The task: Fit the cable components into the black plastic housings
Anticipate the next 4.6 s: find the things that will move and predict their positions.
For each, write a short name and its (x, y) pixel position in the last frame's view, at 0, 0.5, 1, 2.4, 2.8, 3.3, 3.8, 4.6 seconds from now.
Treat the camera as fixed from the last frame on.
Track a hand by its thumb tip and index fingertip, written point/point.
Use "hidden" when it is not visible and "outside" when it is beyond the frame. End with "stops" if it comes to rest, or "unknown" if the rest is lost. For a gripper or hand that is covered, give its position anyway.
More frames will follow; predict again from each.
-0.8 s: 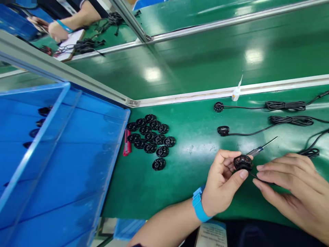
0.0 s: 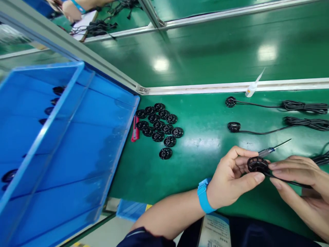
round black housing with cable: (258, 165) (256, 165) (255, 164) (254, 170) (256, 177) (256, 187) (255, 168) (250, 163)
left hand: (270, 182)/(257, 160) (273, 184)/(256, 160) (268, 179)/(256, 160) (264, 186)/(251, 165) (270, 206)/(252, 172) (273, 210)/(253, 182) (271, 192)/(261, 158) (260, 178)/(258, 150)
right hand: (275, 181)/(274, 178) (273, 184)/(270, 177) (269, 178)/(269, 178) (269, 180)/(271, 184) (272, 184)/(275, 191) (270, 193)/(275, 198) (266, 183)/(268, 189) (260, 183)/(258, 171)

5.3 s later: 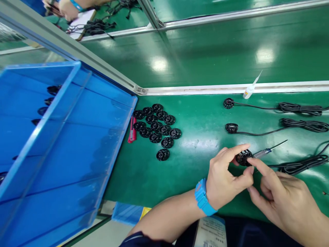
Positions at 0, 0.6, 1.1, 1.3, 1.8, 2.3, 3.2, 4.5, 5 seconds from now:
round black housing with cable: (244, 158) (249, 162) (254, 174) (256, 182) (253, 173) (245, 160) (246, 157) (242, 156) (244, 160)
left hand: (250, 170)/(250, 146) (259, 176)/(259, 153) (263, 195)/(272, 171) (257, 203)/(276, 185) (252, 191)/(264, 172) (252, 173)/(255, 153) (251, 173)/(252, 147) (253, 171)/(248, 150) (255, 177)/(250, 152)
right hand: (253, 181)/(249, 160) (260, 179)/(262, 168) (260, 191)/(253, 181) (257, 196)/(253, 187) (253, 189)/(252, 176) (249, 182)/(251, 161) (256, 173)/(247, 158) (252, 176)/(256, 163) (255, 181)/(258, 177)

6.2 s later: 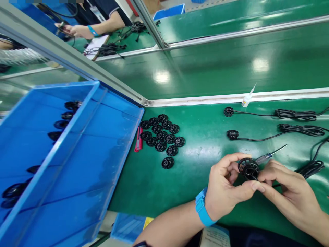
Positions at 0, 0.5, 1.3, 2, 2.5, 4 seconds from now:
round black housing with cable: (248, 169) (248, 169) (249, 184) (248, 192) (249, 186) hidden
left hand: (264, 192)/(250, 159) (268, 196)/(247, 160) (272, 214)/(246, 176) (272, 231)/(252, 190) (266, 218)/(254, 184) unknown
right hand: (257, 183)/(259, 187) (258, 183)/(258, 187) (266, 192)/(264, 191) (267, 200)/(266, 202) (268, 193)/(265, 196) unknown

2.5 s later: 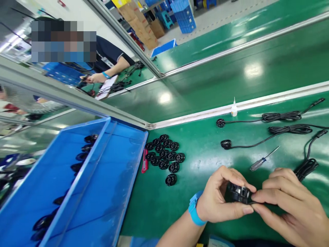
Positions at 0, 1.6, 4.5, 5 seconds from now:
clear-handled screwdriver: (264, 160) hidden (300, 172) (287, 199)

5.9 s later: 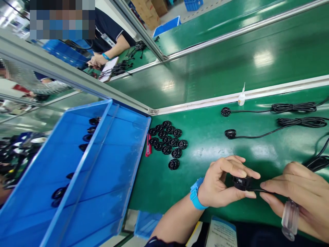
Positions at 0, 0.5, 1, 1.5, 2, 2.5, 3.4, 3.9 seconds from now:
round black housing with cable: (242, 183) (243, 182) (242, 180) (242, 176) (245, 178) (245, 180) (248, 172) (248, 172)
clear-handled screwdriver: (291, 207) (290, 206) (290, 205) (289, 203) (296, 194) (292, 196) (305, 202) (301, 201)
left hand: (261, 207)/(239, 180) (262, 210)/(243, 181) (262, 208)/(243, 179) (263, 210)/(245, 172) (265, 192)/(253, 173) (269, 197)/(252, 174) (267, 207)/(248, 160) (263, 201)/(248, 162)
right hand: (266, 193)/(260, 190) (266, 192)/(261, 190) (267, 192)/(262, 189) (266, 189)/(261, 184) (269, 179)/(268, 183) (263, 180)/(258, 173) (273, 185)/(270, 186) (269, 186)/(265, 186)

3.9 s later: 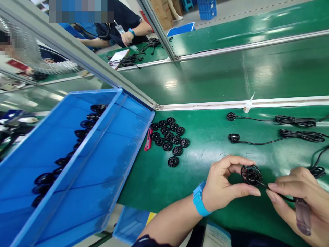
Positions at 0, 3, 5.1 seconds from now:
left hand: (266, 204)/(252, 165) (273, 207)/(261, 173) (269, 195)/(268, 166)

